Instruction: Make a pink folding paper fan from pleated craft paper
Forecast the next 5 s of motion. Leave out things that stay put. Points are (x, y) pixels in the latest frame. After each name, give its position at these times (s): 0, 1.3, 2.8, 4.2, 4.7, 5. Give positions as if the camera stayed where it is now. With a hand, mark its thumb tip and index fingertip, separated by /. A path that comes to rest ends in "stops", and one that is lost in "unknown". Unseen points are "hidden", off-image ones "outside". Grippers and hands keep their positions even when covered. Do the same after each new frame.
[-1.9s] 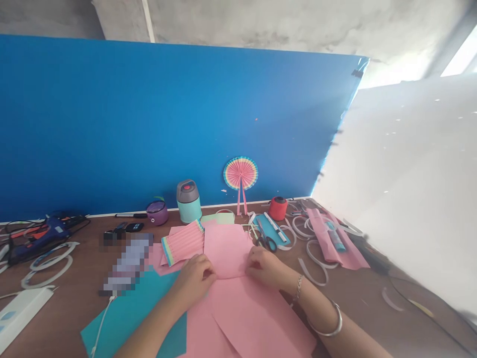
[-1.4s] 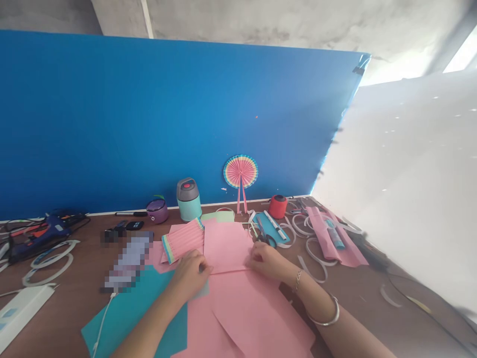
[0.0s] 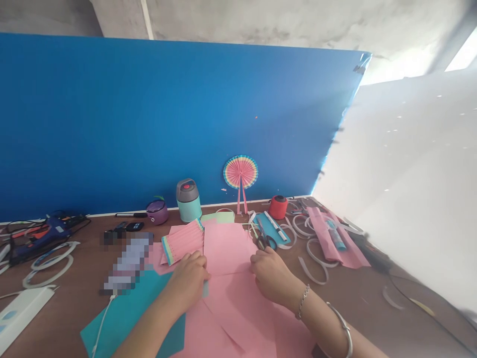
left hand: (195, 278)/(205, 294) (209, 262)/(218, 249) (211, 269)/(208, 279) (194, 280)/(206, 293) (193, 280)/(203, 293) (195, 277)/(206, 289)
right hand: (263, 277)/(261, 282) (248, 275)/(237, 271) (248, 264)/(258, 268) (260, 276)/(256, 282) (263, 267)/(258, 275) (246, 268)/(244, 271)

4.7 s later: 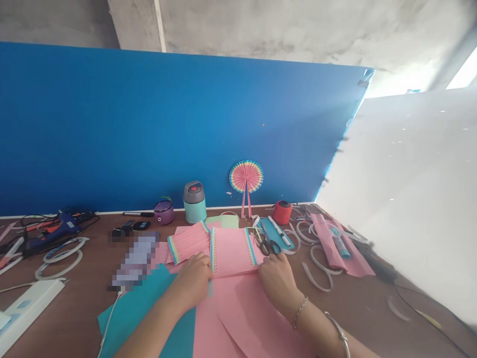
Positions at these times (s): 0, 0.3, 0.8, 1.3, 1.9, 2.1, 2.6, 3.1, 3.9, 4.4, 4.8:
pink craft paper with striped edges: (233, 253) (232, 252) (234, 237) (234, 249) (227, 251) (230, 254) (230, 246) (232, 255) stops
left hand: (198, 280)/(208, 294) (200, 277)/(210, 291) (217, 264)/(222, 263) (212, 260)/(221, 249) (226, 280)/(230, 286) (220, 279)/(220, 287) (216, 265)/(220, 272) (214, 272)/(214, 282) (211, 270)/(209, 278) (212, 270)/(218, 270) (215, 273)/(224, 283)
right hand: (266, 272)/(262, 279) (250, 271)/(247, 274) (251, 262)/(246, 267) (245, 285)/(237, 285) (247, 278)/(245, 282) (252, 276)/(249, 283) (254, 263)/(251, 269) (255, 267)/(261, 276) (256, 268)/(265, 268) (257, 267)/(252, 264) (258, 277)/(255, 282)

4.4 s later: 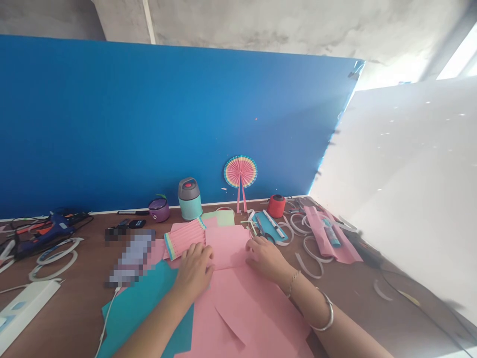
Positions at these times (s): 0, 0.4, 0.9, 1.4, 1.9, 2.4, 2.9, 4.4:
pink craft paper with striped edges: (227, 248) (227, 246) (228, 242) (204, 237) (232, 246) stops
left hand: (209, 264)/(215, 263) (212, 266)/(221, 276) (193, 257)/(203, 257) (213, 255)/(215, 265) (219, 266)/(225, 267) (218, 269)/(222, 269) (215, 264)/(222, 268) (213, 261)/(207, 270)
right hand: (252, 259)/(248, 256) (253, 268)/(250, 273) (253, 260)/(251, 264) (236, 266)/(229, 267) (239, 263)/(238, 269) (249, 260)/(242, 267) (251, 260)/(245, 266) (250, 255)/(260, 258)

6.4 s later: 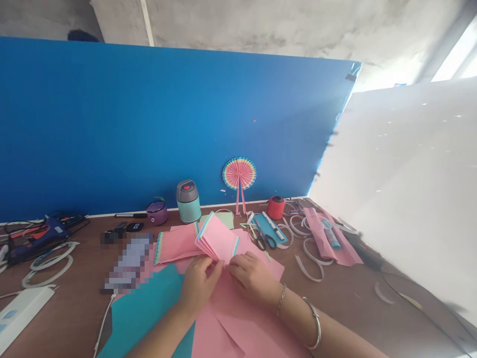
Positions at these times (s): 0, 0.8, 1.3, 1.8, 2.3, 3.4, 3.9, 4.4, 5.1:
pink craft paper with striped edges: (218, 240) (230, 248) (228, 250) (227, 251) (228, 250) (227, 248) (229, 239) (221, 230) (223, 249)
left hand: (221, 261)/(219, 271) (215, 264)/(225, 263) (214, 266)/(221, 270) (208, 265)/(210, 274) (207, 264)/(206, 270) (208, 267)/(222, 271) (197, 259)/(207, 259) (209, 255)/(216, 255) (213, 268)/(215, 275)
right hand: (234, 269)/(228, 273) (241, 258)/(236, 262) (246, 261)/(240, 265) (251, 259)/(253, 267) (248, 255)/(256, 261) (250, 267)/(244, 271) (250, 256)/(247, 263) (236, 273)/(227, 273) (243, 261)/(244, 267)

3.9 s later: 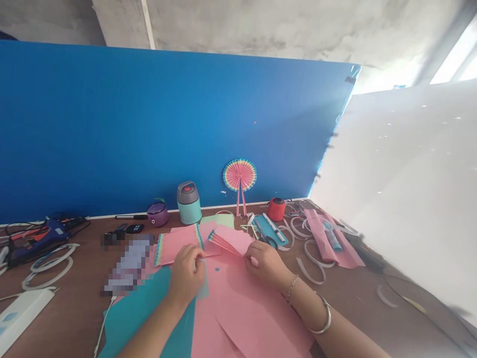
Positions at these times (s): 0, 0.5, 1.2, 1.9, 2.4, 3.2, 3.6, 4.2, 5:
pink craft paper with striped edges: (230, 241) (222, 232) (224, 251) (225, 251) (225, 251) (227, 247) (222, 246) (226, 247) (228, 255)
left hand: (198, 261)/(208, 261) (210, 257)/(217, 257) (214, 270)/(216, 277) (207, 263)/(205, 271) (206, 263)/(211, 263) (194, 263)/(209, 258) (220, 260)/(220, 266) (210, 258)/(217, 257) (213, 271)/(216, 278)
right hand: (251, 258)/(248, 266) (238, 275)/(228, 275) (245, 263)/(245, 269) (245, 258)/(253, 263) (246, 259)/(248, 261) (252, 263)/(247, 268) (239, 268)/(233, 271) (242, 271)/(232, 266) (248, 264)/(245, 272)

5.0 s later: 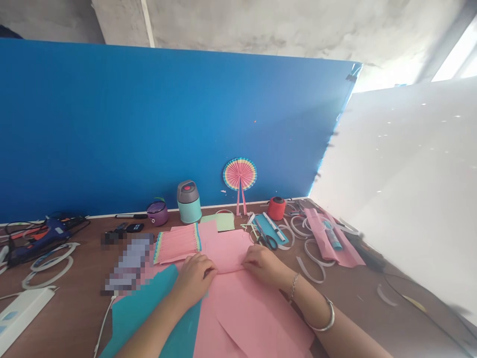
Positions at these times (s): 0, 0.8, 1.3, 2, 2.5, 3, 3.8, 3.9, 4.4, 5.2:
pink craft paper with striped edges: (227, 254) (228, 254) (228, 252) (227, 243) (221, 241) (229, 253) stops
left hand: (213, 270)/(216, 277) (208, 267)/(212, 272) (212, 270)/(232, 269) (198, 259)/(205, 254) (213, 256)/(217, 262) (220, 267)/(227, 267) (210, 266)/(210, 273) (210, 265)/(210, 272) (208, 265)/(209, 270) (207, 269)/(222, 275)
right hand: (247, 263)/(245, 271) (250, 260)/(247, 262) (246, 267)/(234, 269) (248, 256)/(241, 259) (235, 272)/(226, 271) (240, 263)/(235, 268) (250, 261)/(248, 268) (251, 261)/(247, 266) (250, 258)/(249, 265) (254, 267)/(248, 274)

